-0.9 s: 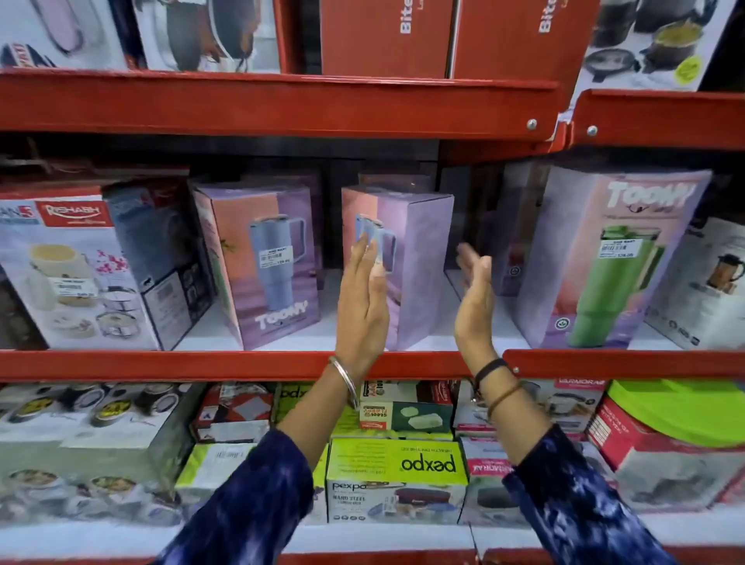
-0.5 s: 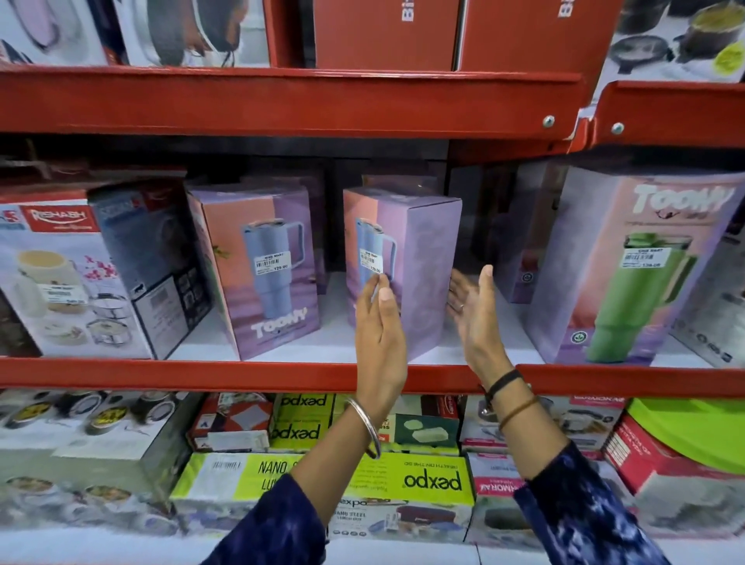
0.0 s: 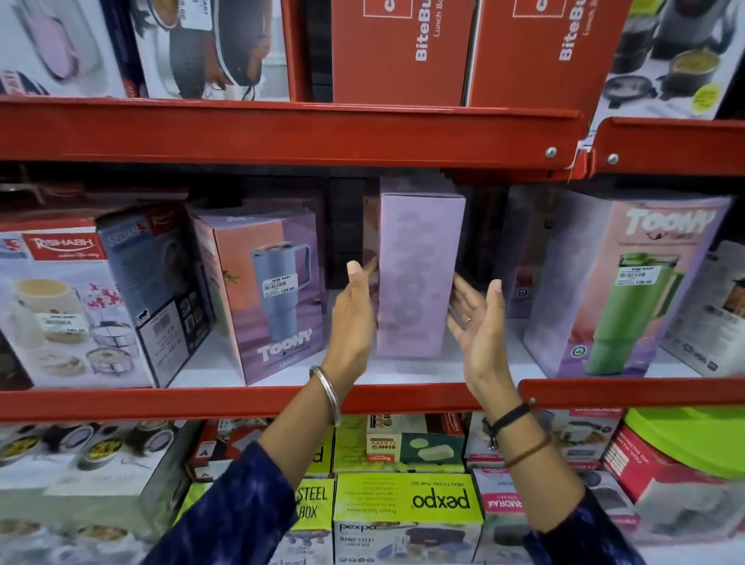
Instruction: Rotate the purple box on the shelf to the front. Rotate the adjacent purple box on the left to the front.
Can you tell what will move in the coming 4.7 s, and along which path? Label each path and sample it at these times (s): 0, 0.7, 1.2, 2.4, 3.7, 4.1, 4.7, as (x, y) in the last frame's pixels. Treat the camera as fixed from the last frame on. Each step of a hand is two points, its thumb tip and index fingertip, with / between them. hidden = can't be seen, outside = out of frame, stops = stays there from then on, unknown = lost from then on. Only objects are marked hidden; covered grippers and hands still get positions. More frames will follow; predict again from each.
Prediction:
purple Toony tumbler box: (416, 275) (404, 289) stops
left hand: (355, 259)/(381, 255) (331, 265)/(366, 269) (389, 294)/(379, 275) (250, 279)/(265, 240) (175, 282)/(244, 284) (180, 259)/(217, 257) (158, 264)/(219, 258)
right hand: (493, 284)/(449, 273) (464, 315)/(427, 303) (498, 259)/(446, 270) (387, 305)/(370, 281) (324, 280)/(302, 275) (274, 319)/(307, 292) (316, 265)/(327, 265)

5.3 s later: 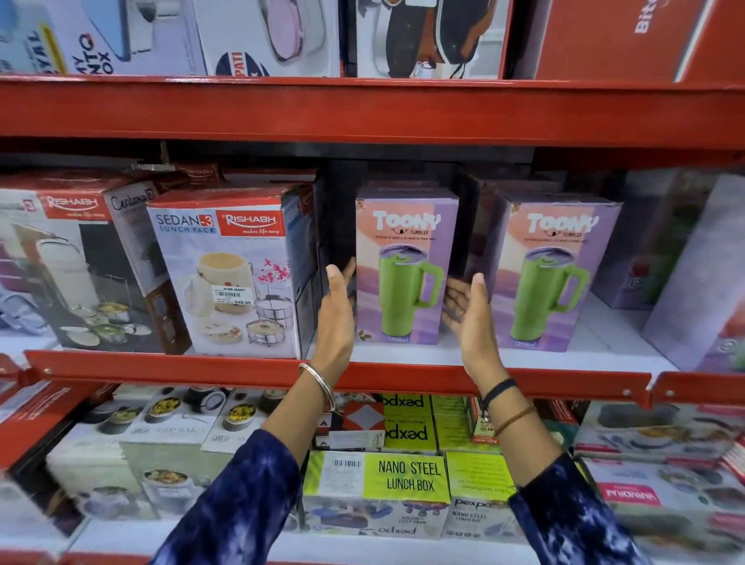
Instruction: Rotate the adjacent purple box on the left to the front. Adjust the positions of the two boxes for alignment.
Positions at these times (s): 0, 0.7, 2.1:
purple Toony tumbler box: (549, 271) (549, 271) (567, 286)
purple Toony tumbler box: (403, 268) (405, 287) (415, 288)
left hand: (337, 260)/(361, 250) (317, 293)/(346, 278) (528, 293)/(512, 269)
right hand: (476, 277)/(446, 279) (487, 318)/(457, 306) (654, 308)/(608, 302)

